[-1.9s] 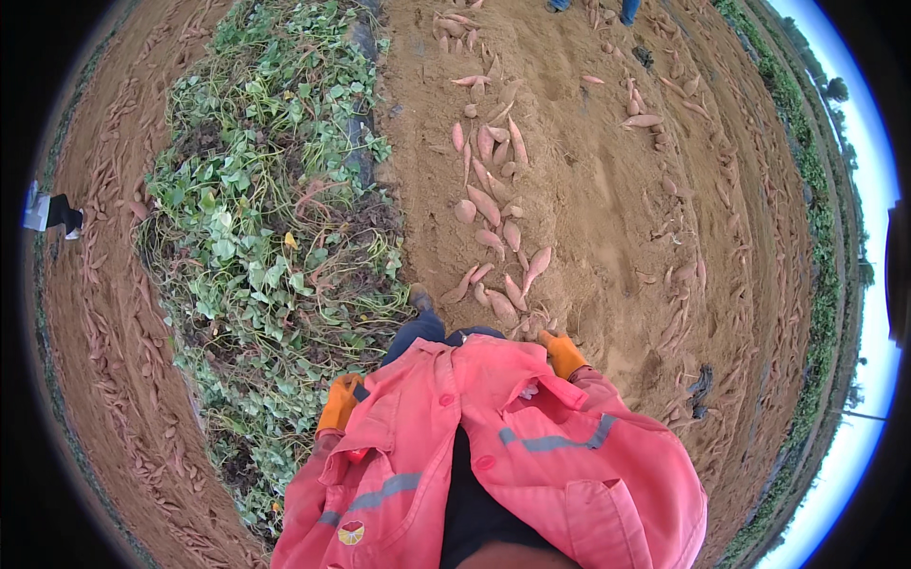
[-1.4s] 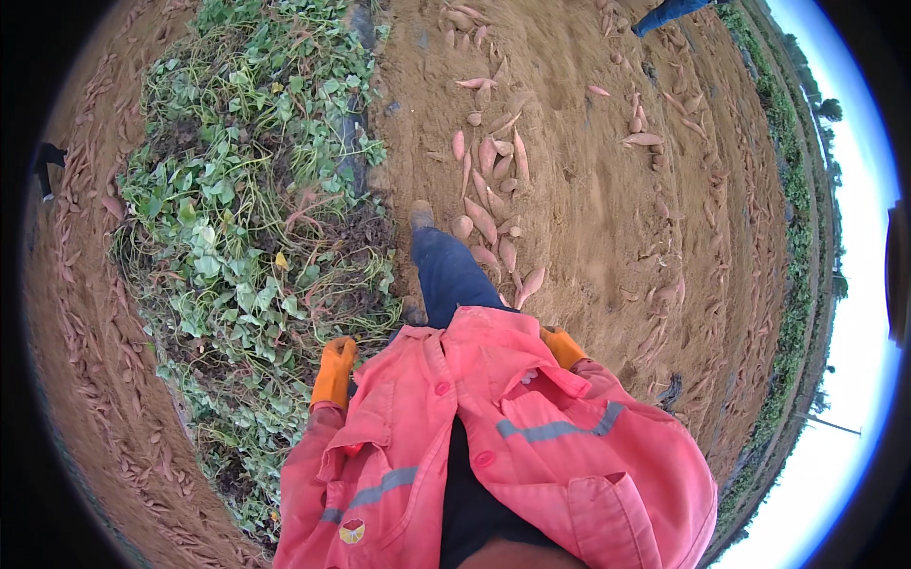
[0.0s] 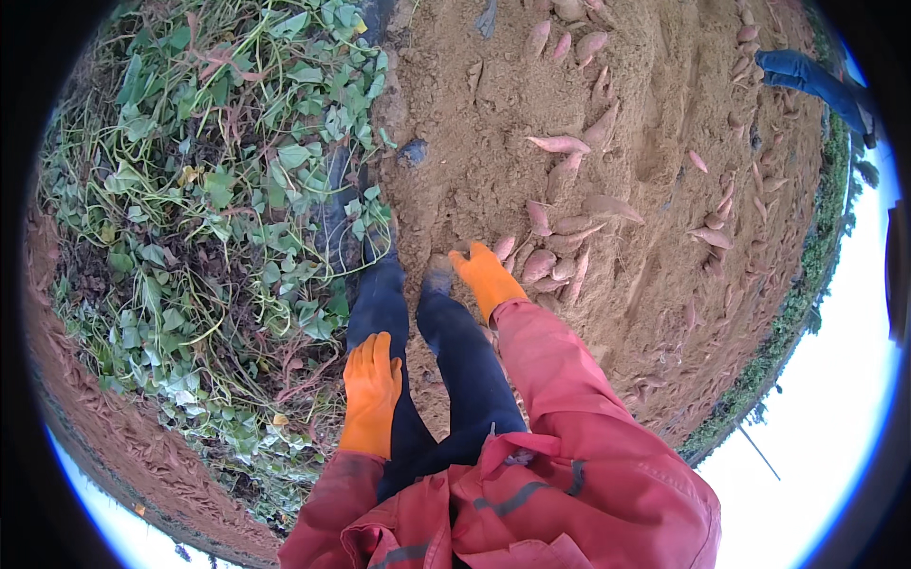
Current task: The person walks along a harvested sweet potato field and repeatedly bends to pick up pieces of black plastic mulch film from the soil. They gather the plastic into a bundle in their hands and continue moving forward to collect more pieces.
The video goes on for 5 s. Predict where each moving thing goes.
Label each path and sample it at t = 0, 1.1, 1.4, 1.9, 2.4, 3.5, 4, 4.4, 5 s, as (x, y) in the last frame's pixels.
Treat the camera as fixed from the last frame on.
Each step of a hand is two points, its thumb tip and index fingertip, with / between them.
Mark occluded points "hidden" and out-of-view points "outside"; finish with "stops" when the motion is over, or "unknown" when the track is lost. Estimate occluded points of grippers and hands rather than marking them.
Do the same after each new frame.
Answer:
crumpled black plastic film bundle: (413, 152) (461, 227) (458, 265) (445, 329) (500, 361) outside outside outside outside
small black plastic film scrap: (487, 18) (487, 18) (487, 18) (487, 18) (487, 18) (487, 18) (487, 18) (487, 18) outside
left hand: (395, 361)/(384, 334) (390, 339)/(380, 317) (392, 340)/(384, 318) (367, 332)/(357, 310) (326, 353)/(309, 327) outside (406, 14)/outside (420, 14)/(429, 2) outside
right hand: (449, 253)/(462, 244) (455, 236)/(466, 231) (452, 274)/(467, 270) (441, 345)/(458, 336) (512, 377)/(511, 369) (585, 104)/(585, 101) (535, 48)/(544, 61) (484, 22)/(511, 39) outside/(475, 0)

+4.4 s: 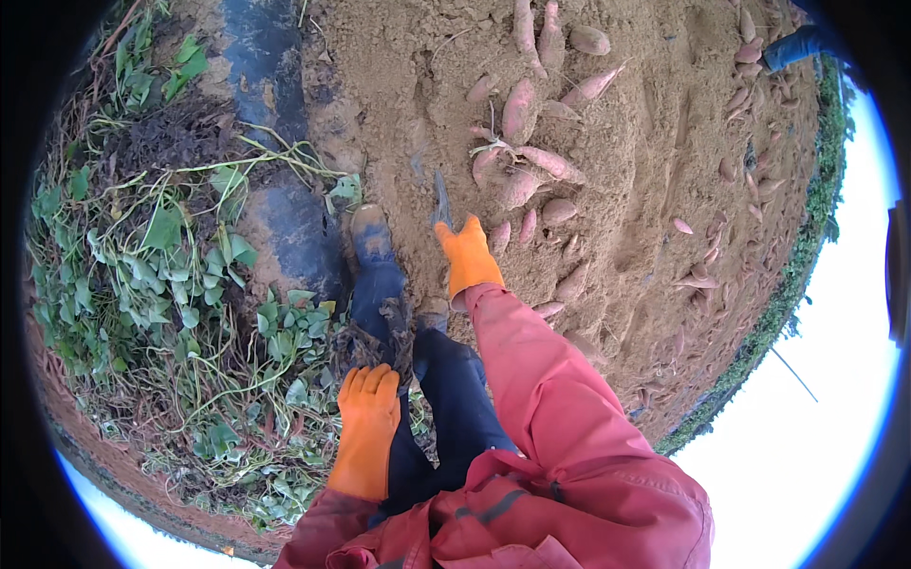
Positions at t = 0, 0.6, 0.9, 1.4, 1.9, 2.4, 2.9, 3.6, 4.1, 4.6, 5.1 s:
crumpled black plastic film bundle: (370, 349) (370, 337) (369, 338) (376, 335) (457, 479) outside hidden outside outside hidden hidden
small black plastic film scrap: (440, 199) (406, 167) (431, 201) (455, 396) hidden hidden hidden hidden hidden hidden hidden
left hand: (395, 389)/(395, 374) (392, 382)/(392, 363) (395, 374)/(394, 360) (380, 358)/(376, 348) (464, 474)/(453, 446) outside unknown
right hand: (440, 225)/(472, 216) (407, 174)/(420, 171) (425, 190)/(431, 186) (435, 380)/(428, 362) (455, 543)/(455, 520) outside/(726, 534) outside outside unknown

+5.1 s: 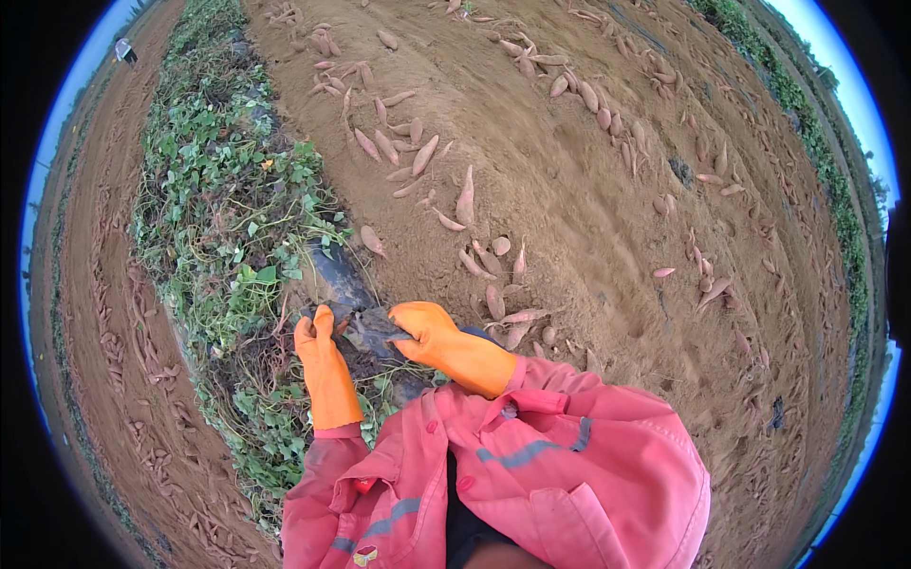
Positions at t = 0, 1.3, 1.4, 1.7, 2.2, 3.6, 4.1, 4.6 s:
crumpled black plastic film bundle: (364, 331) (331, 154) (321, 144) (330, 112) (340, 101) (388, 26) (420, 14) (425, 20)
left hand: (320, 308)/(319, 316) (318, 146)/(318, 153) (306, 132)/(309, 137) (316, 101)/(321, 105) (337, 97)/(331, 102) (389, 23)/(394, 27) (422, 12)/(423, 14) (433, 11)/(423, 15)
right hand: (390, 341)/(389, 323) (381, 67)/(389, 79) (400, 53)/(407, 65) (441, 18)/(445, 31) outside/(483, 1) outside (388, 7)/(396, 11) (387, 42)/(398, 42)

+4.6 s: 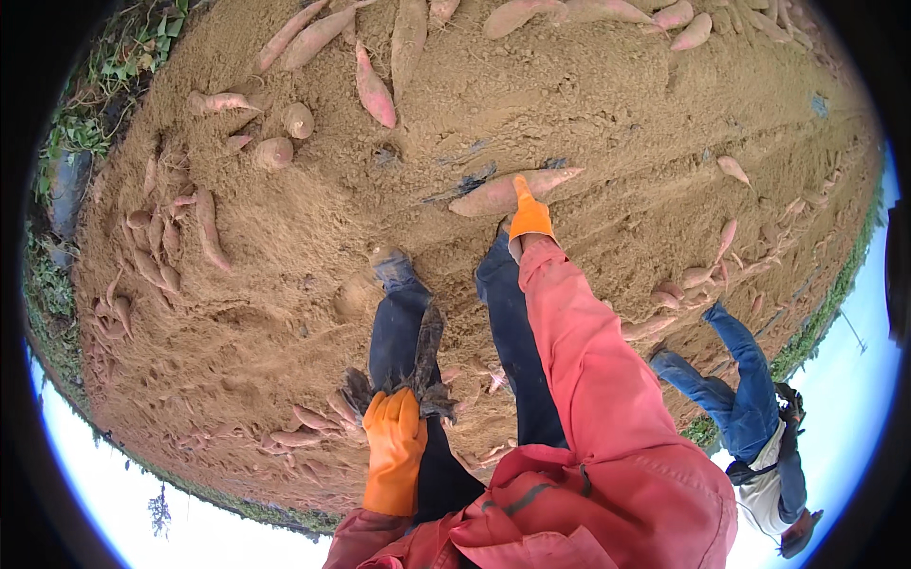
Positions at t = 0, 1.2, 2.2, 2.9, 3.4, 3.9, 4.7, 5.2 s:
crumpled black plastic film bundle: (399, 384) (391, 386) (391, 362) (780, 507) hidden hidden hidden hidden
long black plastic film strip: (467, 182) (410, 197) (685, 326) (799, 488) (866, 421) hidden hidden hidden
long pink sweet potato: (508, 192) (362, 30) (362, 30) (362, 30) hidden hidden hidden hidden
left hand: (418, 414)/(414, 392) (415, 404)/(407, 387) (399, 396)/(376, 379) (764, 519)/(732, 517) unknown
right hand: (514, 181)/(519, 205) (424, 223)/(434, 208) (681, 389)/(687, 358) outside unknown

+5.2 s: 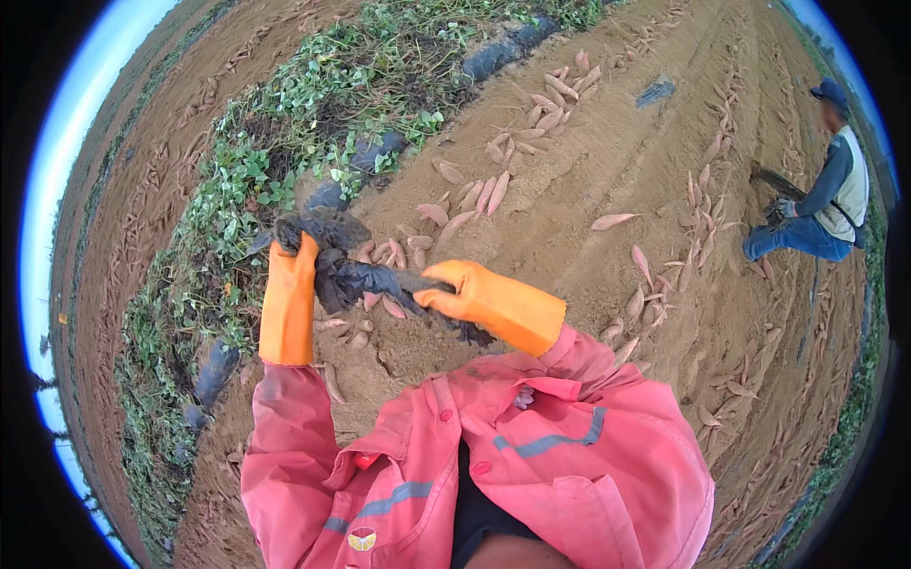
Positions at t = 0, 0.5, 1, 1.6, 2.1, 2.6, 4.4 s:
crumpled black plastic film bundle: (344, 267) (346, 251) (411, 305) (349, 265) (380, 242) (409, 271) (782, 250)
left hand: (309, 227)/(310, 218) (308, 235)/(307, 213) (399, 263)/(399, 242) (346, 239)/(344, 221) (362, 210)/(361, 190) (408, 255)/(411, 233) (395, 297)/(391, 304)
right hand: (421, 301)/(418, 297) (398, 309)/(397, 303) (403, 240)/(385, 224) (438, 295)/(432, 292) (453, 296)/(430, 284) (446, 283)/(443, 270) (801, 305)/(813, 289)

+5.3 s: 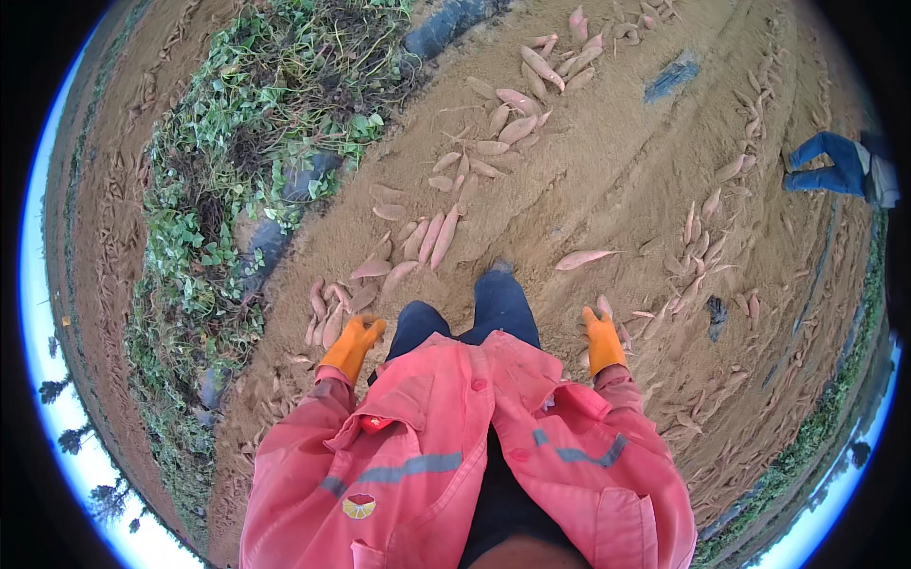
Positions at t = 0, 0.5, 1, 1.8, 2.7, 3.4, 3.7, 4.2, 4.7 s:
torn dirty black plastic film piece: hidden hidden hidden hidden (395, 149) (397, 156) (398, 156) (439, 115) (495, 70)
left hand: (383, 322)/(381, 322) (374, 310)/(373, 311) (371, 200)/(369, 209) (375, 128)/(369, 128) (394, 162)/(379, 148) (397, 156)/(388, 160) (394, 158)/(386, 161) (448, 108)/(439, 113) (503, 79)/(498, 73)
right hand: (583, 308)/(587, 309) (593, 247)/(593, 249) (581, 264)/(581, 277) (560, 140)/(579, 150) (587, 148)/(606, 143) (583, 149)/(598, 142) (587, 137)/(603, 132) (579, 164)/(592, 160) (581, 156)/(592, 155)

